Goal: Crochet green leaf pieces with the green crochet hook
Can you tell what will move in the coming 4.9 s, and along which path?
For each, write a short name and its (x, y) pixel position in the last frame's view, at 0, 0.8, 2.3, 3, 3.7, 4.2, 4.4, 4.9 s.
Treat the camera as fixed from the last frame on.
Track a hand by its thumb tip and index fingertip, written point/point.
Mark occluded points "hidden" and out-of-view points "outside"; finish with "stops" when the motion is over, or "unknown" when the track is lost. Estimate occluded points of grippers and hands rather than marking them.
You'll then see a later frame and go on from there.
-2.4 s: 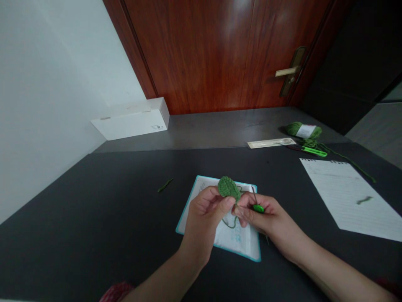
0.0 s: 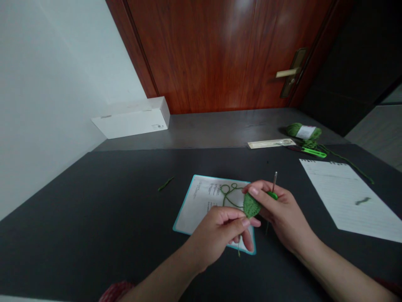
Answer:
green crocheted leaf: (251, 204) (248, 204) (258, 214) (255, 210) (247, 201) (245, 199) (244, 199) (249, 203)
green crochet hook: (273, 195) (278, 188) (293, 215) (292, 215) (277, 197) (273, 201) stops
left hand: (253, 219)/(259, 242) (244, 212)/(245, 233) (242, 218)/(252, 220) (245, 219)/(250, 220) (242, 207)/(235, 203) (241, 205)/(236, 197) (235, 197)/(239, 198) (247, 209)/(253, 222)
right hand: (252, 186)/(251, 197) (256, 183)/(249, 186) (264, 214)/(271, 223) (259, 224)/(265, 217) (260, 189)/(248, 190) (252, 193)/(258, 213) (253, 194)/(256, 209) (254, 194)/(257, 208)

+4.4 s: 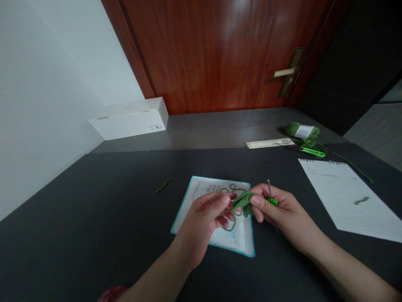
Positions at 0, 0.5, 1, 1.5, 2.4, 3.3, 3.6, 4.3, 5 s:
green crocheted leaf: (242, 200) (247, 205) (247, 201) (252, 205) (248, 210) (256, 231) (246, 226) (168, 183) (134, 159)
green crochet hook: (272, 201) (274, 202) (274, 203) (274, 200) (266, 203) (264, 189) (244, 197) (266, 198) (261, 202)
white pouch with teal border: (215, 215) (215, 215) (215, 215) (215, 215) (215, 215) (215, 215) (195, 197) (155, 166) (144, 153)
loose green yarn skein: (247, 211) (247, 211) (247, 211) (247, 211) (247, 211) (247, 211) (228, 193) (240, 216) (235, 215)
left hand: (233, 199)/(237, 200) (245, 211)/(251, 224) (246, 214)/(243, 222) (250, 217)/(249, 224) (248, 221)/(246, 238) (244, 236)/(245, 245) (231, 228)/(235, 231) (160, 188)/(164, 188) (131, 167)/(134, 170)
right hand: (251, 196)/(254, 211) (252, 195)/(255, 210) (250, 205)/(256, 208) (252, 196)/(253, 202) (244, 201)/(252, 212) (246, 190)/(243, 182) (234, 199)/(232, 196) (259, 209)/(260, 209) (255, 210)/(252, 211)

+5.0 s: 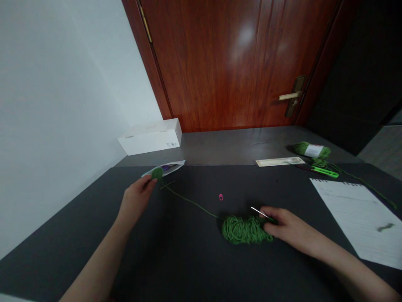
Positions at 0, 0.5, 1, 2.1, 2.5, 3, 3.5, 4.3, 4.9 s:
green crocheted leaf: (157, 174) (176, 188) (181, 182) (177, 176) (197, 185) (251, 207) (251, 216) (255, 218) (249, 204)
green crochet hook: (272, 220) (270, 222) (271, 221) (271, 219) (271, 219) (265, 213) (268, 222) (271, 211) (272, 209)
white pouch with teal border: (166, 169) (163, 173) (162, 171) (164, 170) (172, 187) stops
left hand: (155, 180)/(156, 183) (170, 194)/(173, 194) (182, 188)/(179, 182) (178, 185)/(175, 178) (192, 189)/(192, 194) (247, 216)/(244, 228) (250, 223)/(243, 234) (256, 227)/(254, 238) (248, 217)/(251, 227)

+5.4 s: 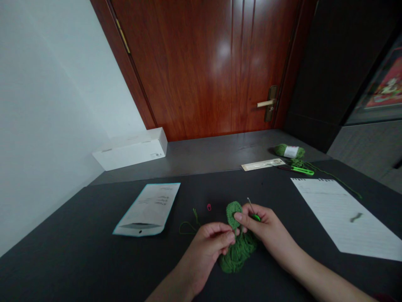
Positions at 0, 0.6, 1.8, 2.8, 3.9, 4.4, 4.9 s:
green crocheted leaf: (234, 213) (234, 212) (222, 208) (210, 210) stops
green crochet hook: (256, 217) (254, 214) (250, 220) (248, 223) (244, 224) (240, 229) (240, 229)
left hand: (239, 235)/(236, 239) (235, 231)/(236, 232) (230, 225)/(229, 233) (219, 213)/(220, 217) (213, 215)/(214, 206) (220, 219)/(222, 221) (221, 219)/(226, 226)
right hand: (234, 215)/(246, 229) (234, 212)/(243, 228) (232, 220)/(231, 224) (226, 226)/(236, 236) (226, 224)/(234, 233) (222, 233)/(227, 239) (221, 232)/(225, 239)

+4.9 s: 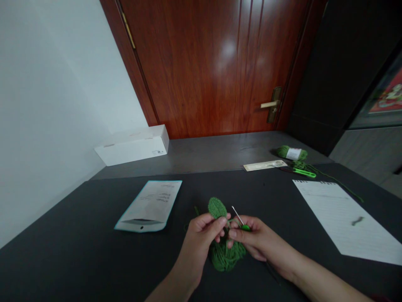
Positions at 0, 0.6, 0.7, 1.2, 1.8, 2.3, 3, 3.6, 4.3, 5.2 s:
green crocheted leaf: (217, 208) (217, 208) (221, 210) (236, 222) (237, 221) (231, 213) (232, 212) (233, 213) (226, 210) (222, 210)
green crochet hook: (245, 227) (255, 214) (258, 216) (252, 219) (255, 218) (248, 221) (248, 220) (249, 221) (281, 207) (251, 200)
left hand: (226, 217)/(230, 224) (227, 216)/(233, 219) (230, 219)/(235, 223) (242, 234)/(239, 254) (240, 234)/(240, 248) (235, 226)/(236, 243) (236, 230)/(239, 243) (241, 235)/(243, 248) (236, 226)/(241, 233) (235, 225)/(238, 231)
right hand: (227, 230)/(229, 237) (238, 215)/(238, 212) (242, 206)/(238, 210) (233, 219)/(238, 227) (235, 215)/(238, 222) (231, 225)/(237, 234) (231, 220)/(237, 234) (230, 228)/(236, 234) (277, 191)/(264, 201) (243, 204)/(239, 196)

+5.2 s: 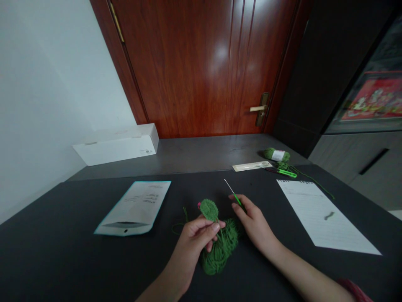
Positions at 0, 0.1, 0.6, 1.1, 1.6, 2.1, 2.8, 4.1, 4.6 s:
green crocheted leaf: (209, 210) (209, 210) (207, 214) (189, 201) (202, 207) (220, 217) (232, 204) (230, 209) (227, 213)
green crochet hook: (237, 200) (237, 198) (223, 219) (216, 214) (234, 202) (238, 224) (248, 209) (247, 215) (245, 218)
left hand: (221, 223)/(224, 229) (221, 224)/(225, 228) (220, 224)/(225, 221) (205, 210)/(209, 210) (215, 219)/(220, 218) (229, 235)/(229, 248) (224, 225)/(231, 230) (224, 232)/(225, 233) (224, 238)/(224, 236)
right hand: (231, 203)/(227, 196) (234, 203)/(226, 194) (223, 222)/(214, 217) (224, 221)/(215, 216) (231, 210)/(227, 213) (218, 228)/(221, 235) (230, 208)/(240, 221) (226, 216)/(230, 226) (224, 219)/(229, 228)

